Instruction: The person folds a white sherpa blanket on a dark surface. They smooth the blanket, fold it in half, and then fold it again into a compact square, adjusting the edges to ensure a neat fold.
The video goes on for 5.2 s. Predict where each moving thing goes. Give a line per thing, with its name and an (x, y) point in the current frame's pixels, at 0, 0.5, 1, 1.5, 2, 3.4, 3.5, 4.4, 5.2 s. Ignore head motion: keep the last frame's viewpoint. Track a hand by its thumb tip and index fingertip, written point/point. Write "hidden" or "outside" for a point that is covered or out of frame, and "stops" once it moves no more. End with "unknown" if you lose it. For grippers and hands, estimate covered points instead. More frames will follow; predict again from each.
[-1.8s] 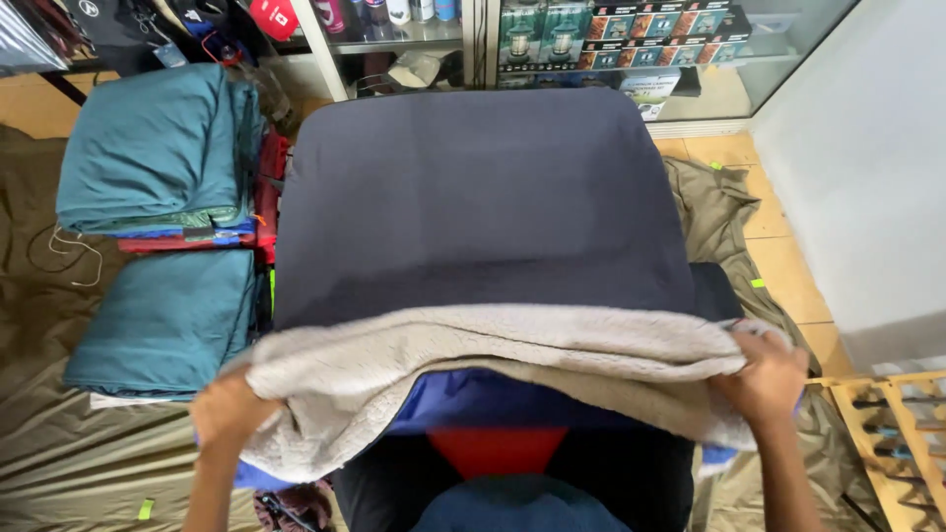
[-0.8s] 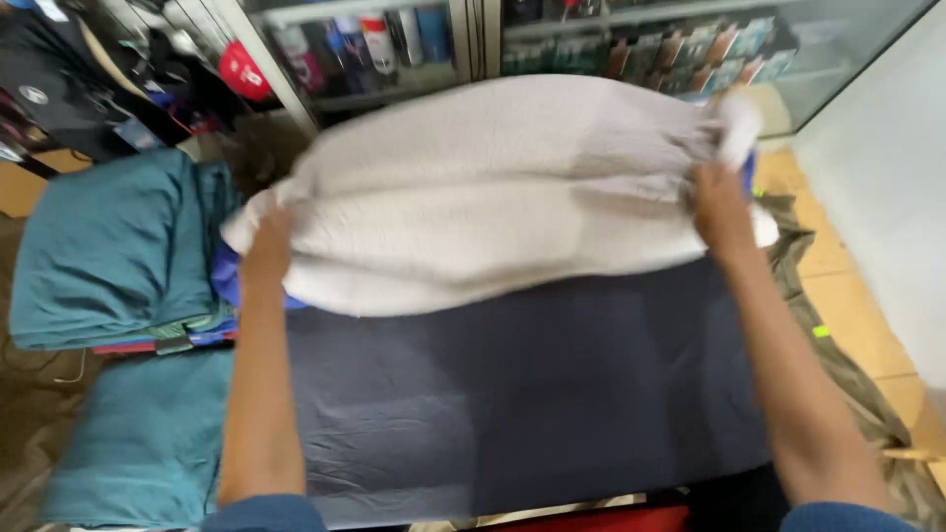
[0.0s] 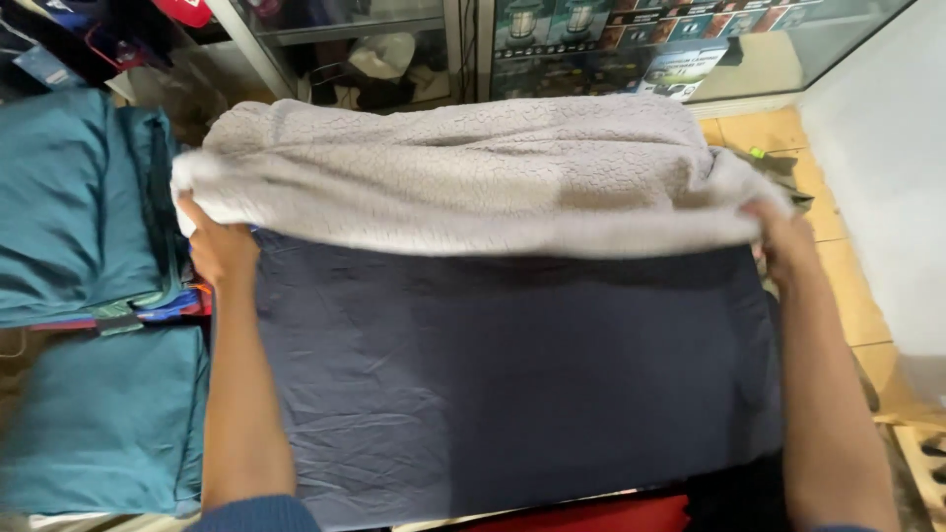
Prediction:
white sherpa blanket with blue backing: (480, 180) (481, 121) (475, 295) (480, 323) (482, 369) (489, 372) (487, 365) (507, 428) (505, 430)
left hand: (227, 218)/(191, 193) (52, 221)/(47, 204) (140, 437)/(133, 421) outside outside (279, 520)/(241, 515) (275, 511)/(229, 525) outside (403, 473)/(391, 442)

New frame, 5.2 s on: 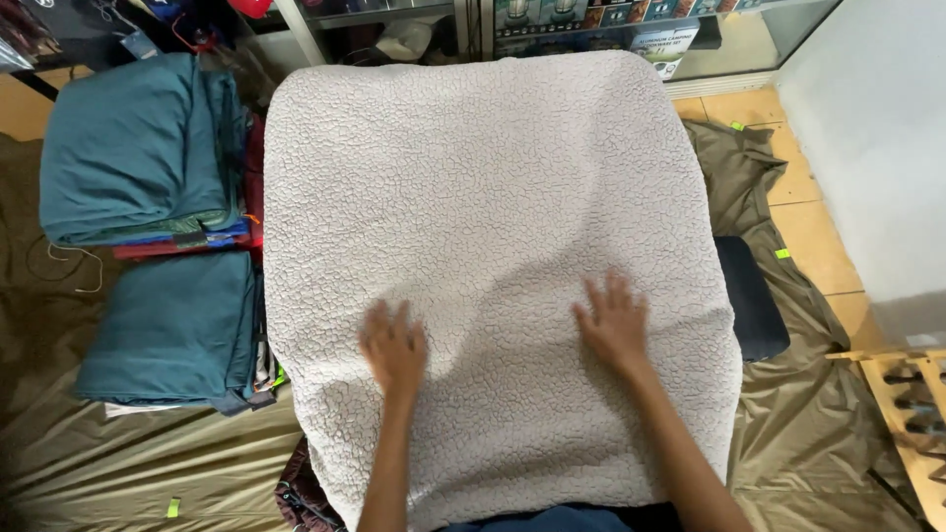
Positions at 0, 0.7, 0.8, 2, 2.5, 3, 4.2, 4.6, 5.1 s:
white sherpa blanket with blue backing: (495, 288) (494, 295) (494, 294) (485, 255) (500, 258) (496, 263) (492, 277) (502, 311) (499, 307)
left hand: (414, 323)/(405, 301) (270, 316)/(259, 326) (272, 313)/(257, 326) (286, 370)/(268, 374) (440, 283)/(433, 260) (320, 302)/(293, 293) (248, 303)/(249, 307) (242, 456)/(258, 460) (387, 336)/(372, 314)
right hand: (570, 306)/(585, 278) (717, 254)/(717, 270) (712, 254)/(722, 268) (734, 302)/(763, 287) (481, 282)/(484, 258) (676, 235)/(689, 228) (717, 242)/(727, 254) (837, 322)/(828, 339) (537, 303)/(540, 278)

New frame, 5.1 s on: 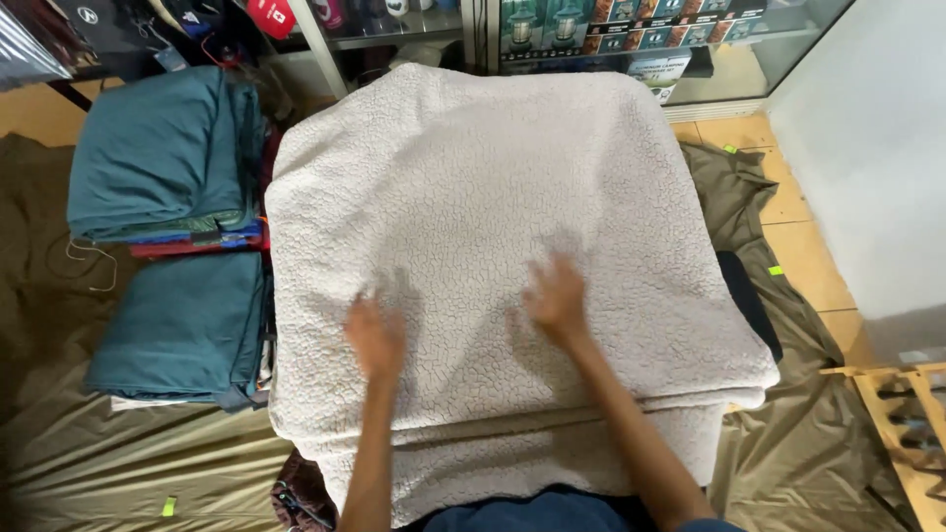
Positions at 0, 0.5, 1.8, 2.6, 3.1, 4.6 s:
white sherpa blanket with blue backing: (495, 288) (497, 271) (494, 285) (500, 295) (496, 290) (490, 326)
left hand: (388, 314)/(376, 291) (339, 307)/(318, 297) (240, 318)/(237, 322) (398, 320)/(397, 301) (348, 321)/(330, 302) (253, 416)/(234, 408)
right hand: (531, 286)/(534, 261) (629, 258)/(646, 240) (753, 255)/(741, 255) (537, 290)/(549, 260) (594, 284)/(612, 265) (782, 366)/(809, 356)

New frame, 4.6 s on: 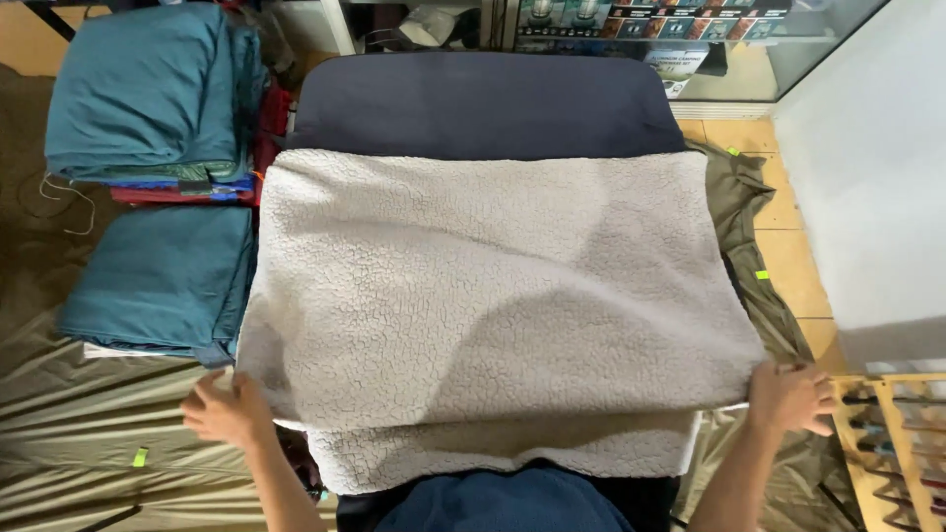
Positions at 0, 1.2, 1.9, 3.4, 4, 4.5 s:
white sherpa blanket with blue backing: (495, 310) (503, 295) (502, 298) (512, 369) (506, 364) (496, 364)
left hand: (245, 381)/(227, 373) (471, 277)/(459, 250) (279, 262)/(273, 278) (432, 287)/(427, 267) (365, 290)/(367, 280) (278, 283)/(289, 266)
right hand: (777, 374)/(804, 366) (509, 278)/(516, 246) (697, 237)/(712, 243) (548, 292)/(551, 263) (670, 306)/(673, 284) (716, 314)/(729, 310)

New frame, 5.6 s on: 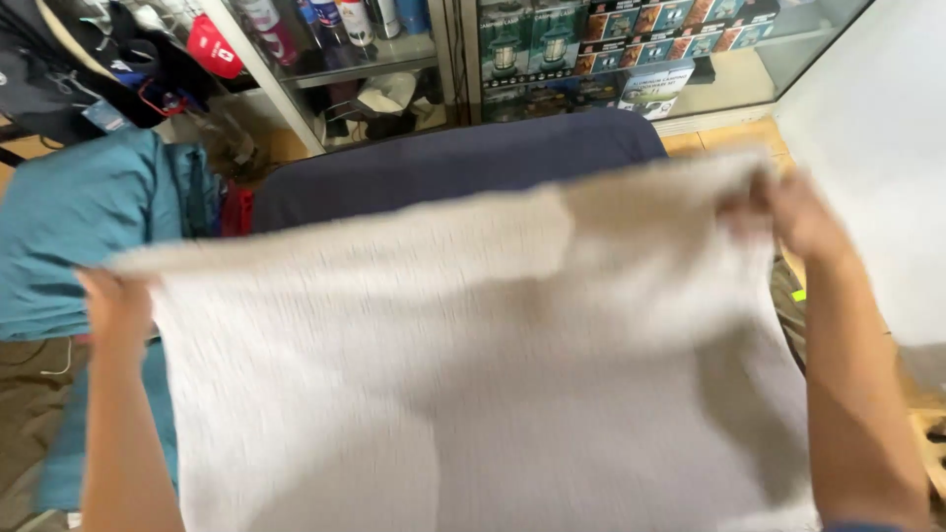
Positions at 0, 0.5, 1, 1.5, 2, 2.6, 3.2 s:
white sherpa blanket with blue backing: (480, 362) (474, 270) (496, 310) (517, 399) (487, 406) (494, 384) (442, 207)
left hand: (132, 282)/(92, 270) (283, 198)/(262, 164) (248, 404)/(243, 419) (117, 326)/(128, 344) (269, 428)/(247, 398) outside outside
right hand: (760, 175)/(742, 197) (604, 152)/(611, 129) (724, 313)/(747, 306) (837, 238)/(860, 253) (691, 365)/(708, 333) (793, 487)/(784, 492) outside

